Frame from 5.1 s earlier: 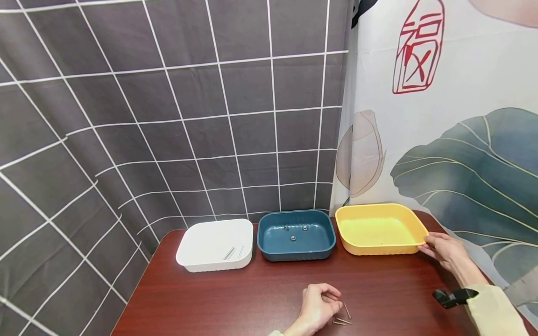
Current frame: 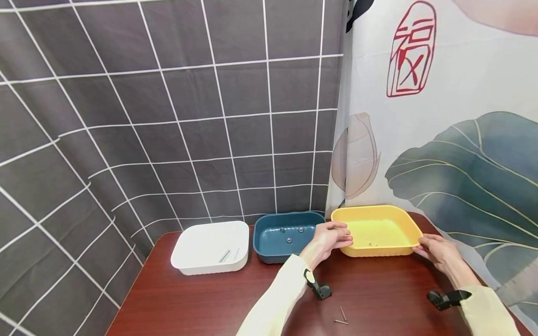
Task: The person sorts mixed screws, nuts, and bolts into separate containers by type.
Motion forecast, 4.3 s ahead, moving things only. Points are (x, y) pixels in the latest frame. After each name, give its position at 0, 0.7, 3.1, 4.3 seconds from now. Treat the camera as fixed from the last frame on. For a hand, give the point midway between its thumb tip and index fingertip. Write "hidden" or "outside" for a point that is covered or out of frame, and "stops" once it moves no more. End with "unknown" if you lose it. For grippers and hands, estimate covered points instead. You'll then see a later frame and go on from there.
long silver screw: (341, 322) (341, 322) (337, 280) hidden
left hand: (353, 231) (341, 282) (343, 284) (359, 227)

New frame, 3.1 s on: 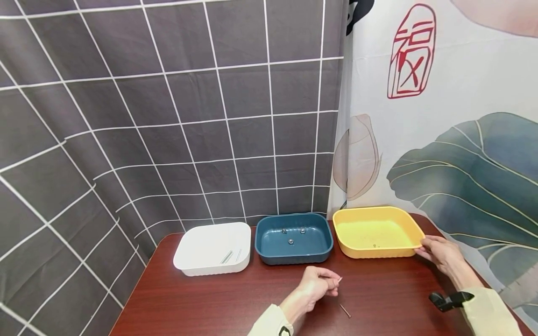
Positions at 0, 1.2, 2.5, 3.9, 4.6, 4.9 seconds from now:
left hand: (345, 285) (360, 228) (346, 270) (352, 306) (355, 315) (353, 310)

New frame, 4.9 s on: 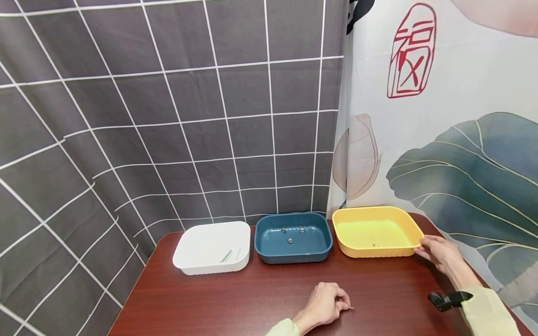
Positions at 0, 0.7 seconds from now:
long silver screw: (350, 308) (347, 246)
left hand: (353, 309) (354, 247)

